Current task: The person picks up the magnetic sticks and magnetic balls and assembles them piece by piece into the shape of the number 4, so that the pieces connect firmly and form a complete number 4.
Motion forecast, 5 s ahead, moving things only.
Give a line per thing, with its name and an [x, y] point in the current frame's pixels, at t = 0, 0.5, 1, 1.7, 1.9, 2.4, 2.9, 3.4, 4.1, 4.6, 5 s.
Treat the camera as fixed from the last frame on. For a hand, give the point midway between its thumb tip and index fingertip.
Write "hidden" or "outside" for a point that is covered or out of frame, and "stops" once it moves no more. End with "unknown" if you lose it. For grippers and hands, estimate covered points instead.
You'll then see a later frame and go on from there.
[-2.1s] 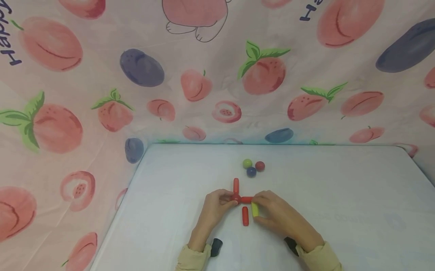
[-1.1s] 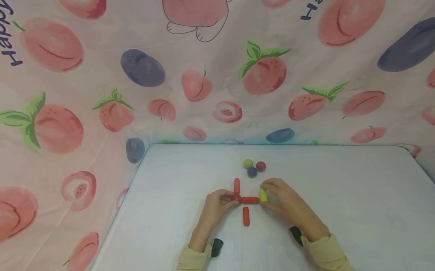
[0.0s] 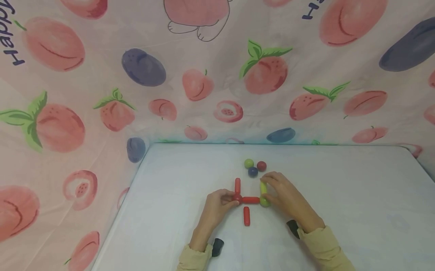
right hand: [262, 189] [263, 188] [264, 188] [263, 188] [263, 188] [262, 188] [259, 182] [256, 177] [253, 175] stops

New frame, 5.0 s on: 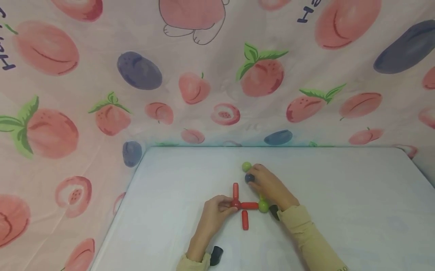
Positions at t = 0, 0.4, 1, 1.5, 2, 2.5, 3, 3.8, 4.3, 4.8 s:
blue magnetic ball: [249, 178] [250, 179] [248, 177] [242, 175] [238, 175] [236, 177] stops
right hand: [249, 180] [248, 180] [247, 177] [241, 177] [236, 176] [235, 177] [235, 177] [235, 179] [240, 176] [248, 174]

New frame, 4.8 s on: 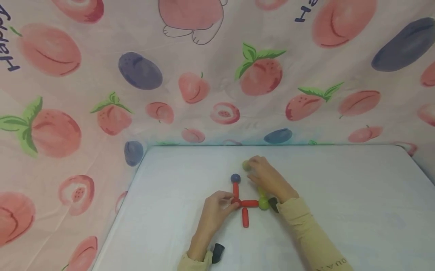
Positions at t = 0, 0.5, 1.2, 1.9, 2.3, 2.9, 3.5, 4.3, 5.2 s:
red magnetic ball: [259, 166] [258, 167] [259, 168] [259, 168] [260, 170] [261, 171] [262, 175] [261, 177] [258, 177]
left hand: [238, 199] [251, 201] [261, 202] [265, 202] [266, 203] [266, 203] [265, 203] [265, 203] [263, 201]
right hand: [248, 172] [254, 169] [257, 171] [258, 171] [258, 171] [260, 171] [260, 174] [259, 177] [256, 176]

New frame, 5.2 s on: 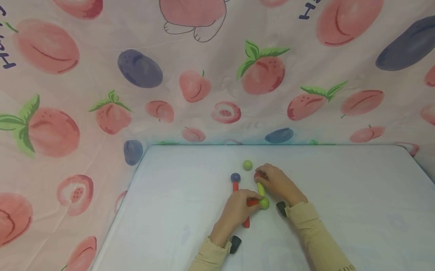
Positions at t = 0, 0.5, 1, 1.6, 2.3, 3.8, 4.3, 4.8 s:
red magnetic stick: [247, 223] [247, 223] [247, 223] [247, 223] [247, 223] [247, 218] [250, 215] [256, 212]
right hand: [257, 176] [259, 175] [260, 179] [259, 190] [254, 207] [244, 217] [248, 215] [254, 213]

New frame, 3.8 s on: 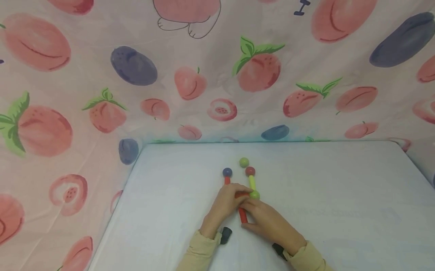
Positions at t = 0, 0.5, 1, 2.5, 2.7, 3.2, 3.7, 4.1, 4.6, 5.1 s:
red magnetic stick: [243, 215] [247, 213] [252, 209] [256, 209] stops
right hand: [241, 214] [245, 212] [250, 210] [255, 210] [255, 210] [255, 212] [254, 209] [253, 200] [251, 190] [250, 182]

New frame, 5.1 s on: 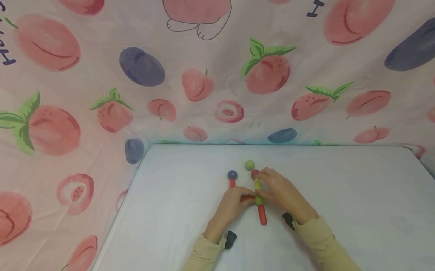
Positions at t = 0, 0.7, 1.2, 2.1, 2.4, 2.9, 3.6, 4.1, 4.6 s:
green magnetic ball: [249, 165] [249, 165] [249, 165] [249, 167] [247, 167] [245, 168] [250, 170] [253, 176] [260, 184]
right hand: [256, 185] [253, 175] [250, 170] [249, 168] [247, 167] [245, 168] [250, 170] [254, 178] [260, 186]

